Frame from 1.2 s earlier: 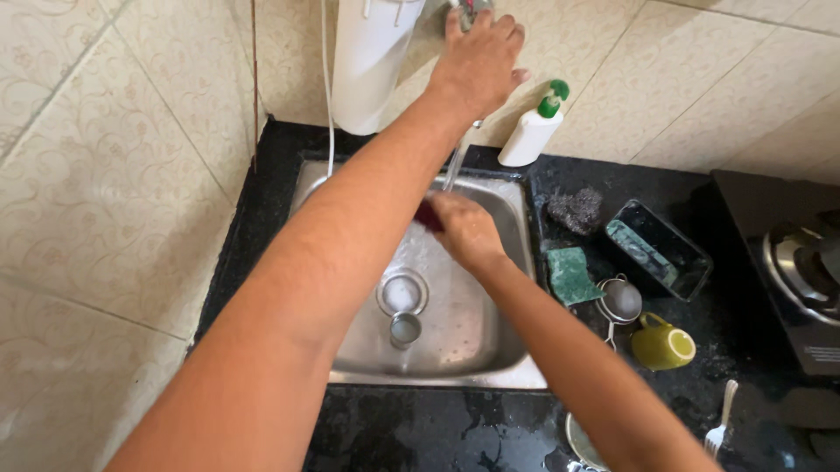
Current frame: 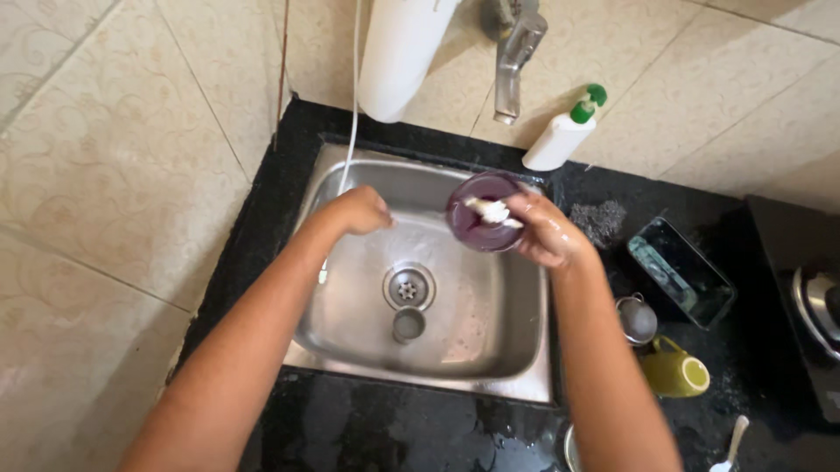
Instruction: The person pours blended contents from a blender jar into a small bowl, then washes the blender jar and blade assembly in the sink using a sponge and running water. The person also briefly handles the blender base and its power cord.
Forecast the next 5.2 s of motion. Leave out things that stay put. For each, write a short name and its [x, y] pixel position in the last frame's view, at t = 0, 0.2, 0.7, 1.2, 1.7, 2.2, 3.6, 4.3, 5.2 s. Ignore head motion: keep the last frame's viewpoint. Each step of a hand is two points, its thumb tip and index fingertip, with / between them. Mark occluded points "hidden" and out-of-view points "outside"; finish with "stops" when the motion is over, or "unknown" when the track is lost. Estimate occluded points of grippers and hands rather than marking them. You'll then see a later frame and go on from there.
maroon blender blade assembly: [487, 212] [467, 275] [458, 213] [373, 282] [327, 261] [593, 407] hidden hidden hidden
left hand: [389, 227]/[383, 222] [378, 225]/[372, 224] [461, 266]/[465, 159] [445, 237]/[438, 249] [404, 308]/[392, 286] [569, 459]/[598, 349] outside unknown
right hand: [508, 210]/[491, 202] [463, 244]/[455, 255] [483, 192]/[461, 215] [491, 283]/[488, 274] [543, 298]/[550, 269] [660, 448]/[668, 407] outside unknown

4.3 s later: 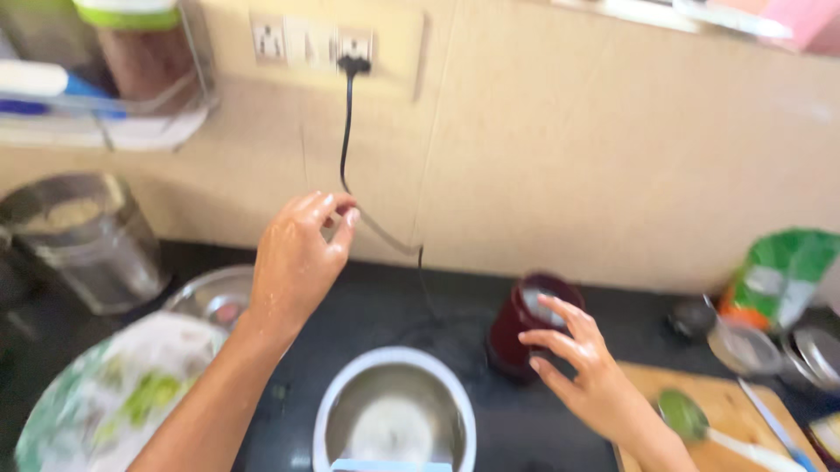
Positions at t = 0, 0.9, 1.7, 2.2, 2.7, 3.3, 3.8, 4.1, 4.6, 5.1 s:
maroon blender base: [532, 328] [532, 328] [596, 330] [579, 293] [478, 247] [506, 167] stops
black power cord with plug: [352, 66] [352, 66] [495, 108] [463, 134] [541, 118] [665, 93] [391, 140] [371, 255] [477, 216] [435, 199]
left hand: [351, 219]/[348, 210] [358, 128]/[365, 96] [464, 168]/[457, 194] [422, 88]/[423, 93] unknown
right hand: [534, 366]/[527, 343] [618, 330]/[616, 318] [601, 385]/[628, 295] [560, 313]/[588, 276] [458, 262]/[485, 230] [626, 187]/[612, 185] [482, 171]/[480, 167] [388, 247]/[376, 234] [536, 311]/[531, 328] [525, 279]/[520, 278]

